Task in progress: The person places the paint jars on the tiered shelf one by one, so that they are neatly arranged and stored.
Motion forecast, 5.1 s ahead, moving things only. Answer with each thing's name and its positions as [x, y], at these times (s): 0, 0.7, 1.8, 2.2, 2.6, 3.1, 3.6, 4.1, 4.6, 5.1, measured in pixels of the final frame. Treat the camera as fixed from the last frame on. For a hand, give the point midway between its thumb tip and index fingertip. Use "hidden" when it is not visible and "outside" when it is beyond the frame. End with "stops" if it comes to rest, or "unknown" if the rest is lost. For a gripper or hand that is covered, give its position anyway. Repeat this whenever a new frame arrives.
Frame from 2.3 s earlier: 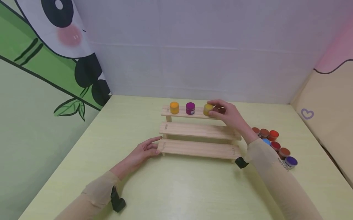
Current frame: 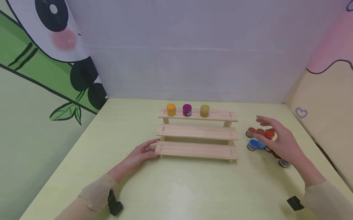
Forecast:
dark indigo paint jar: [284, 163] [284, 163] [284, 163] [284, 163] [286, 161] [285, 165] [283, 165] [282, 162] [276, 149] [265, 136]
right hand: [249, 128] [275, 144] [279, 158] [278, 160] [279, 162] [277, 164] [275, 164] [274, 160] [269, 148] [259, 136]

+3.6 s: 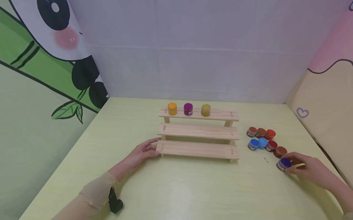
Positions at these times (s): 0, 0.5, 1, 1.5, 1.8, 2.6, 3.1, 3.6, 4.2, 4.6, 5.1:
dark indigo paint jar: [284, 164] [282, 161] [277, 148] [266, 136] [260, 128] [248, 120] [237, 112] [228, 109] [224, 111] stops
right hand: [276, 164] [275, 160] [270, 148] [260, 136] [255, 129] [243, 120] [232, 111] [223, 107] [219, 109] stops

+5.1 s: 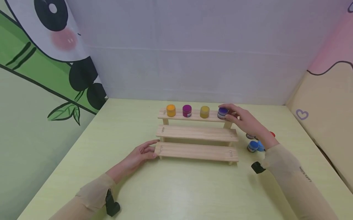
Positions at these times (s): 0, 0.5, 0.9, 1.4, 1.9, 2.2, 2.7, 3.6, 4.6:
right hand: [217, 112] [216, 112] [217, 111] [218, 111] [222, 110] [231, 111] [242, 116] [246, 136] [247, 145]

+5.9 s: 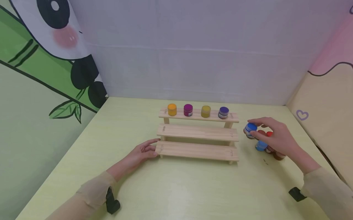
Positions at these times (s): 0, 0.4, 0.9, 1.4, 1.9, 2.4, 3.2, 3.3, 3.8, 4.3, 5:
blue paint jar with label: [250, 129] [234, 131] [206, 128] [187, 127] [175, 127] [172, 128] [171, 128] [171, 128] [171, 128] [170, 128] [169, 131]
right hand: [244, 128] [229, 131] [201, 128] [182, 125] [170, 126] stops

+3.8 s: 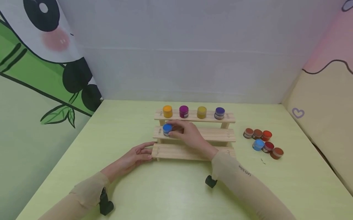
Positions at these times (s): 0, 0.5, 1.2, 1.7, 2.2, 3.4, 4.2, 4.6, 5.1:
brown paint jar: [277, 153] [277, 153] [277, 153] [277, 153] [277, 153] [277, 153] [277, 153] [277, 153] [272, 172]
right hand: [163, 129] [162, 129] [164, 128] [179, 126] [213, 129] [261, 142] [268, 153] [270, 159] [271, 160]

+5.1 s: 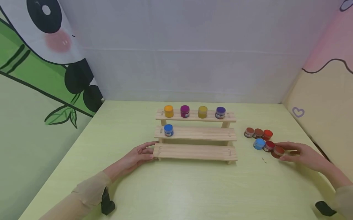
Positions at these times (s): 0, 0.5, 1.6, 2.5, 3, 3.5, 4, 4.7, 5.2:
brown paint jar: [278, 152] [280, 150] [258, 122] [219, 120] [190, 135] [181, 134] [179, 134] [177, 138] [176, 139]
right hand: [272, 150] [273, 148] [251, 122] [214, 120] [192, 131] [181, 131] [178, 131] [176, 134] [176, 135]

